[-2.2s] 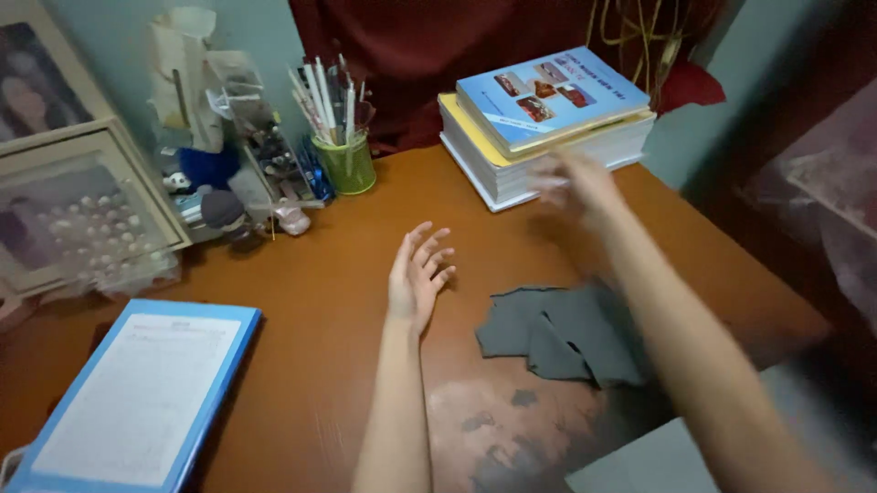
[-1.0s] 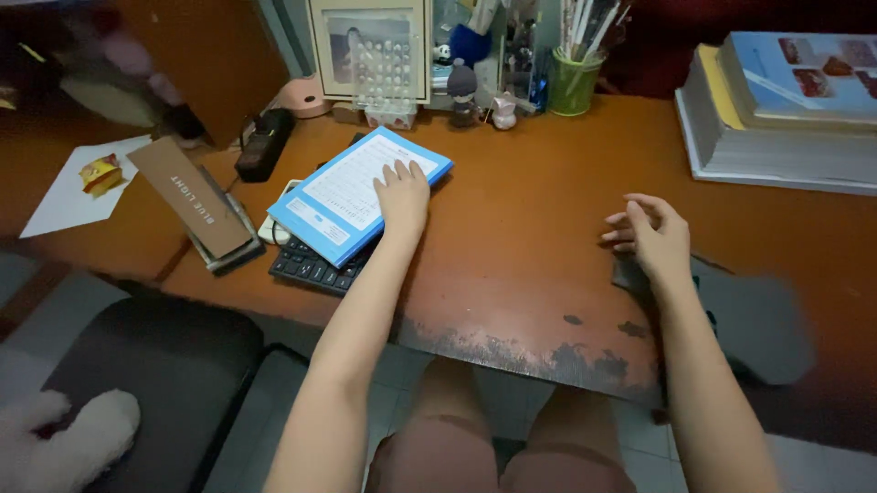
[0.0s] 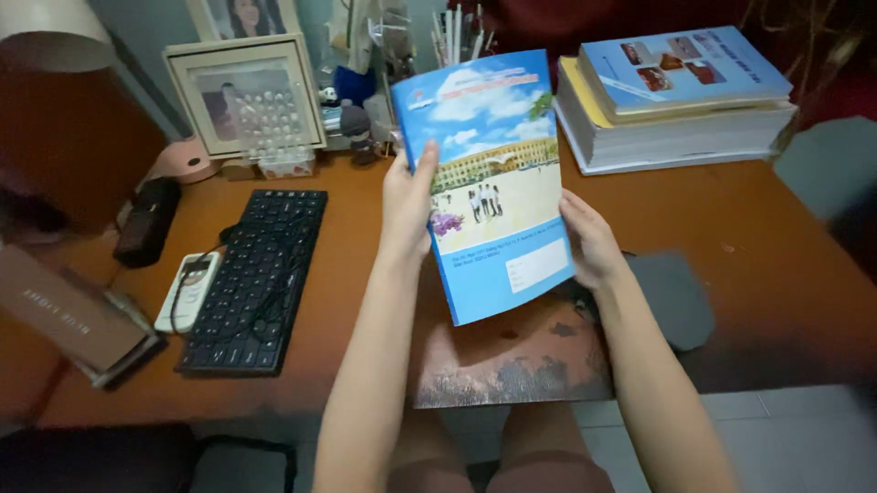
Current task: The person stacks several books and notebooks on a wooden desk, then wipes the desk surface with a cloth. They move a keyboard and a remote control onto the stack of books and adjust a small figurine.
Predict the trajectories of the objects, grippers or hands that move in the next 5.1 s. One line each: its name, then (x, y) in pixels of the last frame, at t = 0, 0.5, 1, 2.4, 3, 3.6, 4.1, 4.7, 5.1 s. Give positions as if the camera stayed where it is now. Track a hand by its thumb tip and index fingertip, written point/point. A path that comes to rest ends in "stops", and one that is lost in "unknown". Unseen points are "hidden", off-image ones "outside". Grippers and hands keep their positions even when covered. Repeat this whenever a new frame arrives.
thin blue notebook: (485, 185) (509, 206) (693, 79) (662, 57) (659, 56) (659, 76) stops
gray cloth: (665, 299) (665, 299) (665, 299) (665, 299) (665, 299) (665, 299) (527, 287) (728, 200) (625, 263)
left hand: (442, 138)/(441, 134) (433, 176)/(478, 174) (446, 186)/(473, 178) (463, 187)/(489, 181) (463, 190)/(488, 183) (460, 187)/(485, 181) (429, 180)/(455, 172) stops
right hand: (560, 201)/(546, 188) (573, 196)/(559, 179) (753, 88)/(744, 75) (595, 102)/(608, 86) (602, 99)/(611, 97) (589, 157)/(603, 111) (541, 308)/(530, 268) (707, 204)/(709, 189) (627, 279)/(605, 262)

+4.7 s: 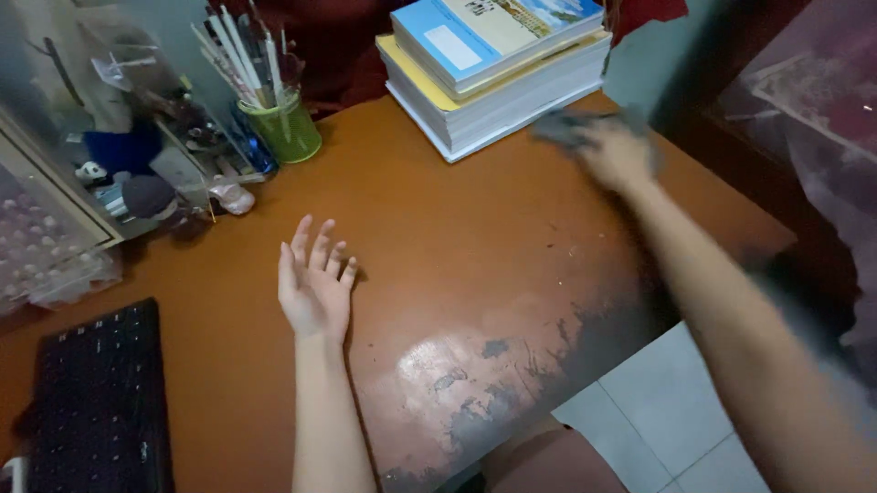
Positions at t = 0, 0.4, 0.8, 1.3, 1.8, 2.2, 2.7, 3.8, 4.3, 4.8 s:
gray cloth: (589, 134) (529, 240) (486, 184) (576, 197) (605, 181) (617, 276) (556, 241) (448, 357) stops
black keyboard: (99, 404) (99, 404) (99, 404) (99, 404) (99, 404) (99, 404) (99, 404) (131, 417) (121, 432) (104, 445)
left hand: (282, 243)/(307, 219) (285, 242)/(311, 217) (292, 241)/(316, 218) (291, 239)/(315, 217) (303, 256)/(324, 233) (391, 260)/(393, 249) (378, 266)/(387, 261) outside outside outside
right hand: (575, 146)/(571, 130) (538, 259)/(511, 251) (489, 203)/(470, 194) (576, 223)/(562, 203) (582, 206)/(583, 182) (610, 314)/(598, 281) (544, 274)/(534, 250) (269, 485)/(241, 450) outside/(151, 443) (111, 443)/(136, 440)

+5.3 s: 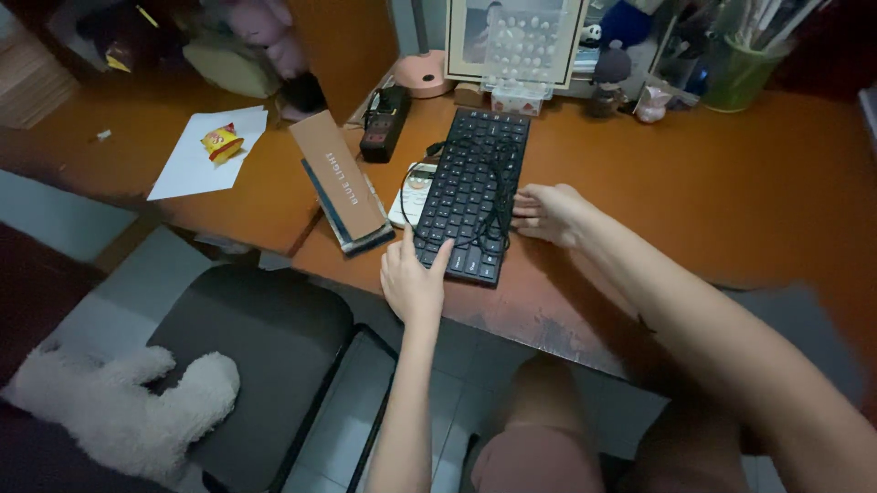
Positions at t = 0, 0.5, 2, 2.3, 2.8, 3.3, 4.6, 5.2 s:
black keyboard: (473, 194) (474, 183) outside outside outside outside outside outside
left hand: (450, 243)/(407, 229) (455, 248)/(411, 226) outside (833, 169)/(839, 170) (831, 189)/(838, 195) (850, 187)/(853, 193) (847, 193)/(845, 201) (839, 191)/(831, 195)
right hand: (513, 189)/(512, 199) (497, 186)/(507, 196) outside outside outside outside outside outside

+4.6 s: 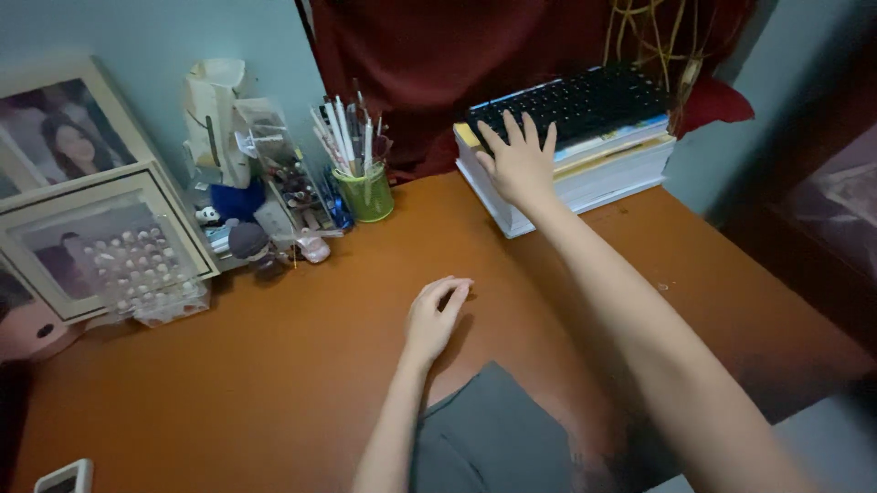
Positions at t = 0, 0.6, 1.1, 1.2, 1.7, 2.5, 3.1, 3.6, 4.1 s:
white remote control: (63, 479) (63, 479) (63, 479) (63, 479) (75, 490) outside outside (263, 423) (487, 236)
brown Blue Light box: hidden outside outside outside outside outside outside outside (153, 386)
left hand: (465, 287)/(472, 285) (462, 284)/(465, 280) outside outside outside outside outside outside (208, 446)/(116, 442)
right hand: (478, 151)/(481, 128) (432, 200)/(424, 162) (311, 397)/(276, 358) (289, 445)/(251, 406) outside/(262, 461) outside outside (279, 467)/(275, 447) (519, 259)/(508, 251)

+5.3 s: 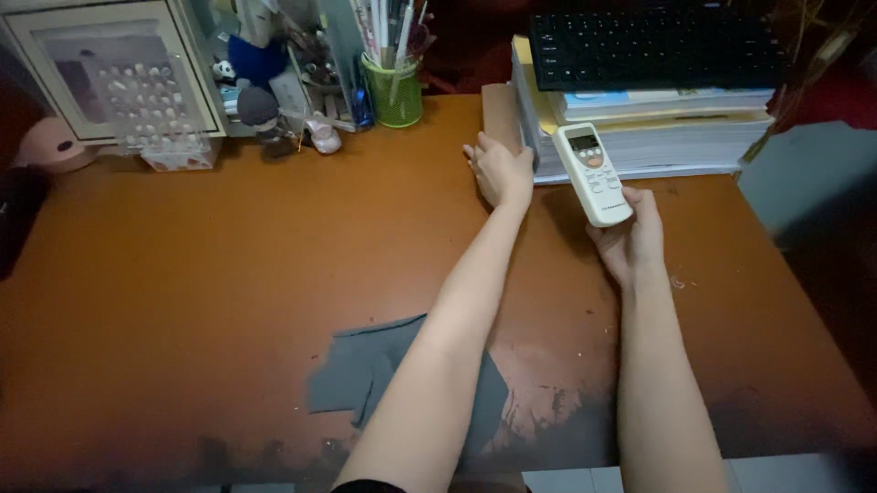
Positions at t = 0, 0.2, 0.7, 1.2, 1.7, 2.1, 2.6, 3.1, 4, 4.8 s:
white remote control: (593, 174) (595, 173) (588, 173) (577, 173) (447, 217) (297, 287) (388, 232) (542, 192) (539, 166) (534, 150)
blue phone stand: outside outside outside outside outside outside outside (359, 147) (457, 103) (445, 137)
left hand: (520, 154)/(479, 137) (523, 153)/(478, 134) (518, 150)/(480, 129) (511, 149)/(464, 127) (236, 230)/(227, 210) outside (43, 372)/outside (392, 215)/(336, 162) (490, 148)/(459, 141) (524, 157)/(516, 138)
right hand: (618, 187)/(611, 188) (620, 183)/(610, 184) (613, 184)/(602, 185) (601, 182)/(591, 183) (476, 230)/(475, 219) (342, 295)/(345, 272) (424, 247)/(422, 233) (568, 217)/(556, 202) (555, 188)/(548, 182) (552, 178)/(547, 161)

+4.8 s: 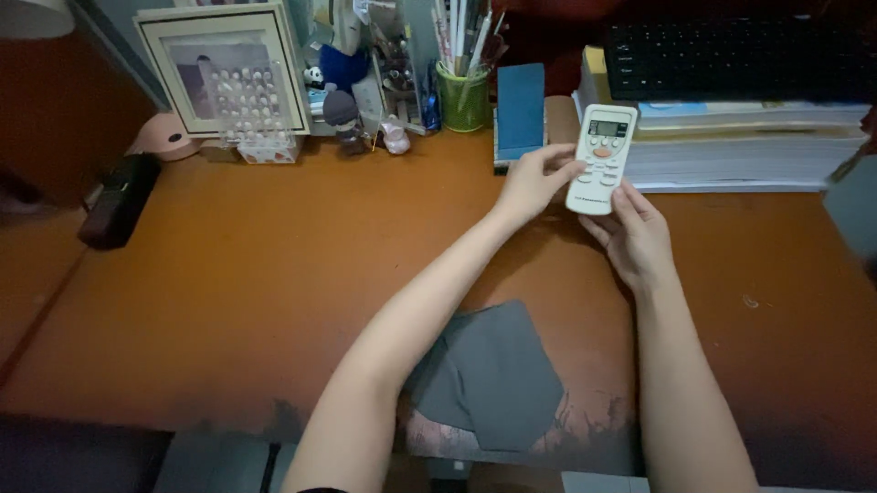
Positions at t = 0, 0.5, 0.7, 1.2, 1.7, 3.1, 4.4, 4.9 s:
gray cloth: (486, 377) (486, 377) (486, 377) (486, 377) (486, 377) (486, 377) outside outside
white remote control: (600, 159) (538, 93) (523, 92) (516, 110) (517, 114) (517, 114) hidden hidden
small figurine with purple-gray hat: (344, 122) (344, 122) (344, 122) (344, 122) (344, 122) (308, 143) outside outside
left hand: (589, 165)/(580, 146) (521, 107)/(517, 88) (506, 102)/(506, 89) (507, 126)/(496, 104) (505, 178)/(504, 150) (300, 120)/(295, 125) outside outside
right hand: (616, 187)/(611, 170) (617, 190)/(607, 173) (615, 191)/(604, 174) (609, 191)/(601, 175) (607, 194)/(596, 180) (556, 212)/(548, 200) outside outside

